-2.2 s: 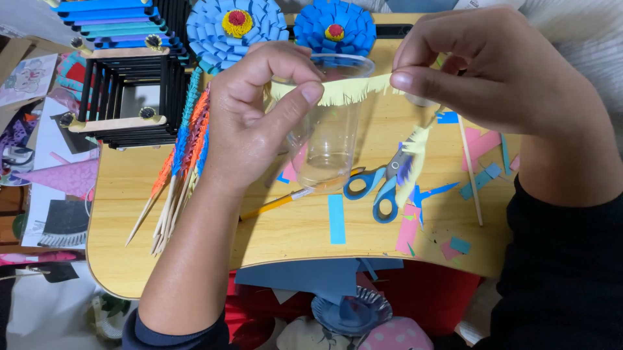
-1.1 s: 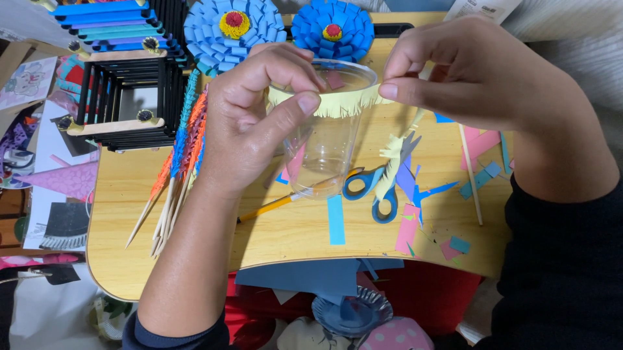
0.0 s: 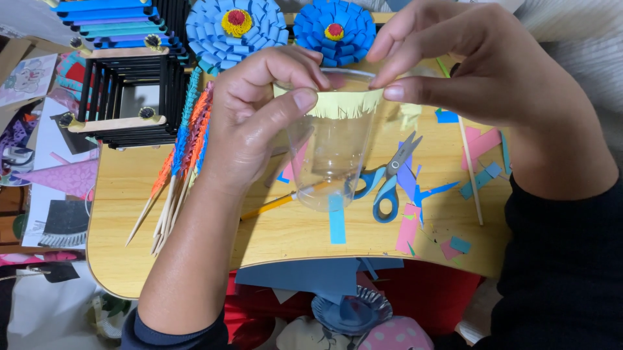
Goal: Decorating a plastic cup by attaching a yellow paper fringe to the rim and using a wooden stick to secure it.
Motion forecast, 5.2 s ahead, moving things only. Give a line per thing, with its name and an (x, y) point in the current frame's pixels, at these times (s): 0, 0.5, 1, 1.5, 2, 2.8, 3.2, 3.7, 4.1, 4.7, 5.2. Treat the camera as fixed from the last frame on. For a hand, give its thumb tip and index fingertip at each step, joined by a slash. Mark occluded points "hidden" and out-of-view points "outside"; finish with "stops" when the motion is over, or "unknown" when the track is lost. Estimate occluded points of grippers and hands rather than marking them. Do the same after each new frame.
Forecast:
clear plastic cup: (331, 141) (348, 115) (346, 123) (349, 126) (334, 121) (336, 119) (333, 117) (333, 114) (334, 116) (337, 120) (338, 123)
yellow paper fringe strip: (345, 104) (352, 104) (326, 113) (358, 98) (348, 81) (355, 96) (357, 93) (352, 96) (352, 98) (349, 110) (348, 117)
left hand: (312, 95)/(313, 94) (332, 91)/(339, 78) (351, 106)/(354, 102) (327, 89)/(327, 99) (302, 73)/(303, 84) (304, 88)/(306, 97) (297, 86)/(300, 92) (293, 83)/(297, 88) (295, 88)/(299, 92) (301, 96)/(305, 99) (305, 102)/(309, 105)
right hand: (390, 93)/(382, 87) (383, 91)/(378, 94) (364, 110)/(357, 109) (424, 71)/(418, 52) (395, 90)/(409, 82) (404, 95)/(406, 72) (420, 103)/(401, 74) (413, 98)/(402, 88) (414, 92)/(415, 95) (408, 91)/(419, 98) (399, 93)/(416, 101)

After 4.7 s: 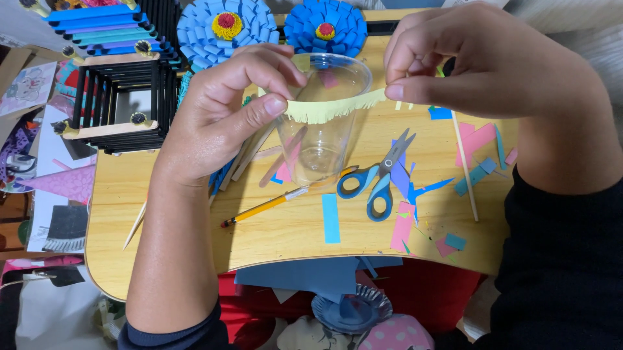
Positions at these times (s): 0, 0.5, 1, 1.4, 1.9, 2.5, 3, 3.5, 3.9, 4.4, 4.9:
clear plastic cup: (320, 121) (321, 124) (318, 126) (316, 133) (320, 141) (323, 117) (316, 86) (323, 77) (323, 77) (320, 78) (329, 78)
yellow paper fringe strip: (333, 110) (332, 117) (331, 118) (330, 115) (327, 114) (329, 110) (314, 100) (336, 104) (338, 106) (336, 106) (345, 110)
left hand: (282, 98)/(287, 100) (286, 103)/(291, 106) (286, 106)/(291, 107) (280, 102)/(286, 104) (277, 99)/(286, 100) (298, 99)/(310, 80) (323, 106)/(326, 91) (313, 102)/(313, 107) (314, 101)/(311, 109) (305, 101)/(303, 107) (343, 115)/(335, 99)
right hand: (393, 89)/(405, 95) (385, 91)/(402, 98) (382, 92)/(401, 97) (379, 91)/(393, 93) (386, 94)/(374, 95) (374, 85)/(365, 91) (345, 93)/(344, 92) (412, 58)/(415, 50) (332, 134)/(405, 93) (385, 110)/(394, 114) (398, 96)/(397, 104)

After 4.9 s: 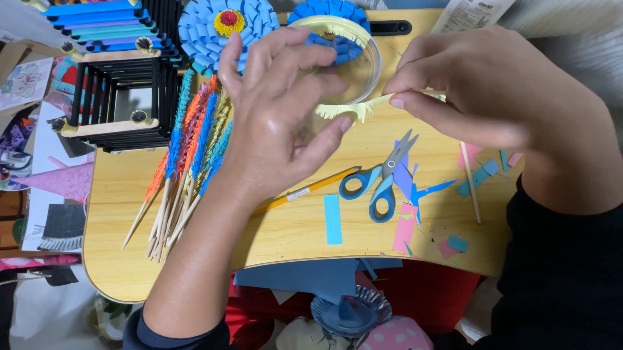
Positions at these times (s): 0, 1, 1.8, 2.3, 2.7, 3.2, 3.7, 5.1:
clear plastic cup: (336, 76) (330, 90) (319, 103) (317, 106) (316, 110) (314, 111) (313, 117) (325, 146)
yellow paper fringe strip: (350, 109) (345, 101) (331, 99) (328, 104) (326, 108) (324, 109) (323, 115) (326, 107)
left hand: (349, 114)/(342, 98) (324, 102)/(324, 100) (305, 102)/(305, 102) (303, 104)/(303, 105) (302, 106)/(301, 107) (301, 108)/(300, 111) (300, 118)/(300, 108) (286, 102)/(291, 99)
right hand: (404, 96)/(402, 103) (407, 86)/(394, 84) (375, 68)/(372, 60) (376, 72)/(367, 59) (372, 79)/(362, 68) (369, 80)/(358, 76) (371, 82)/(361, 89) (364, 97)/(354, 91)

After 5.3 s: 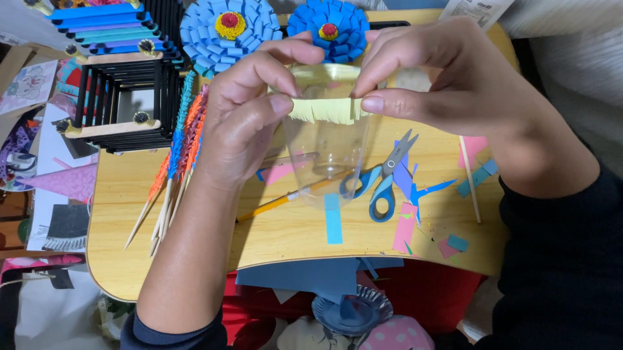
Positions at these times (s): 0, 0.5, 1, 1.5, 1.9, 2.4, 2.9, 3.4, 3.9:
clear plastic cup: (326, 138) (331, 113) (330, 111) (329, 110) (328, 109) (330, 109) (337, 102) stops
yellow paper fringe strip: (326, 110) (331, 108) (333, 108) (329, 107) (317, 108) (334, 108) (333, 88) (332, 92) (338, 96)
left hand: (287, 104)/(295, 99) (317, 104)/(318, 97) (320, 104)/(318, 101) (330, 110)/(326, 101) (329, 109)/(325, 106) (321, 118)/(323, 90) (319, 115)/(317, 84) (319, 117)/(318, 86) (324, 105)/(322, 94)
right hand: (362, 100)/(359, 100) (349, 98)/(350, 98) (346, 97)/(348, 99) (349, 98)/(348, 103) (348, 101)/(350, 105) (365, 93)/(361, 97) (375, 69)/(362, 68) (365, 73)/(359, 80) (363, 79)/(358, 85)

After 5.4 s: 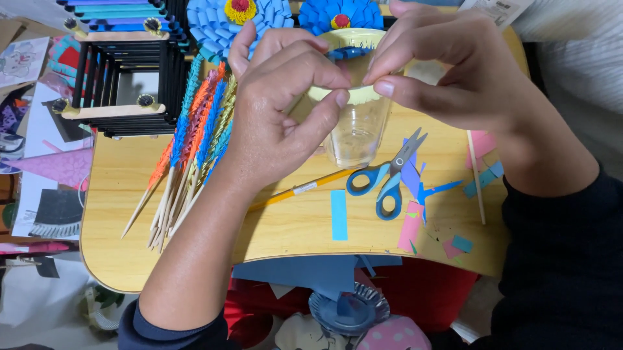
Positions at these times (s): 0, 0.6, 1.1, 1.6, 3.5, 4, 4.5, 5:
clear plastic cup: (354, 100) (355, 97) (355, 96) (351, 93) (351, 66) (354, 63) (362, 59) (344, 52)
yellow paper fringe strip: (358, 95) (355, 89) (354, 88) (349, 88) (350, 99) (351, 99) (362, 98) (355, 47)
left hand: (343, 91)/(342, 97) (338, 94)/(344, 86) (339, 101)/(346, 81) (331, 110)/(337, 49) (321, 126)/(305, 80) (360, 130)/(331, 47) (366, 122)/(337, 43) (346, 92)/(309, 14)
right hand: (380, 81)/(375, 87) (389, 72)/(384, 77) (388, 72)/(385, 79) (398, 56)/(370, 68) (428, 22)/(463, 49) (407, 87)/outside (435, 26)/(390, 16) (390, 70)/(377, 75)

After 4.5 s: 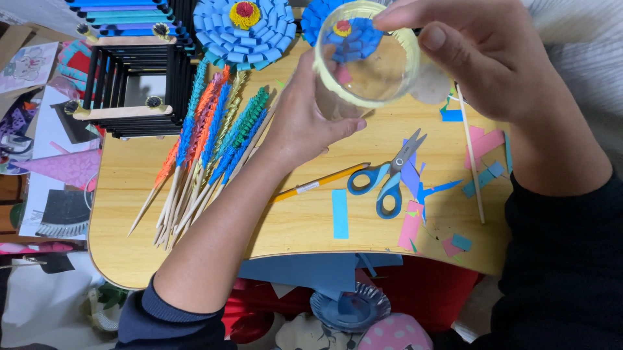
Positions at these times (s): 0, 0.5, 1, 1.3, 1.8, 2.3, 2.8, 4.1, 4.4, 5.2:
clear plastic cup: (360, 63) (342, 57) (331, 47) (330, 47) (317, 46) (309, 41) (310, 39) (326, 39) (338, 37) (337, 40)
yellow paper fringe strip: (360, 101) (352, 52) (367, 37) (376, 37) (387, 36) (375, 28) (371, 26) (354, 33) (328, 38) (298, 50)
left hand: (365, 123)/(336, 48) (345, 95)/(309, 21) (336, 92)/(300, 16) (344, 91)/(297, 4) (281, 41)/(265, 9) (276, 69)/(245, 9) (293, 95)/(246, 9) (303, 101)/(265, 20) (308, 103)/(274, 25) (307, 104)/(275, 27)
right hand: (428, 32)/(386, 22) (385, 73)/(373, 78) (379, 52)/(386, 59) (388, 39)/(396, 45) (402, 41)/(413, 49) (400, 58)/(403, 54) (390, 67)/(393, 57) (369, 88)/(391, 76) (361, 94)/(379, 84) (358, 103)/(372, 91)

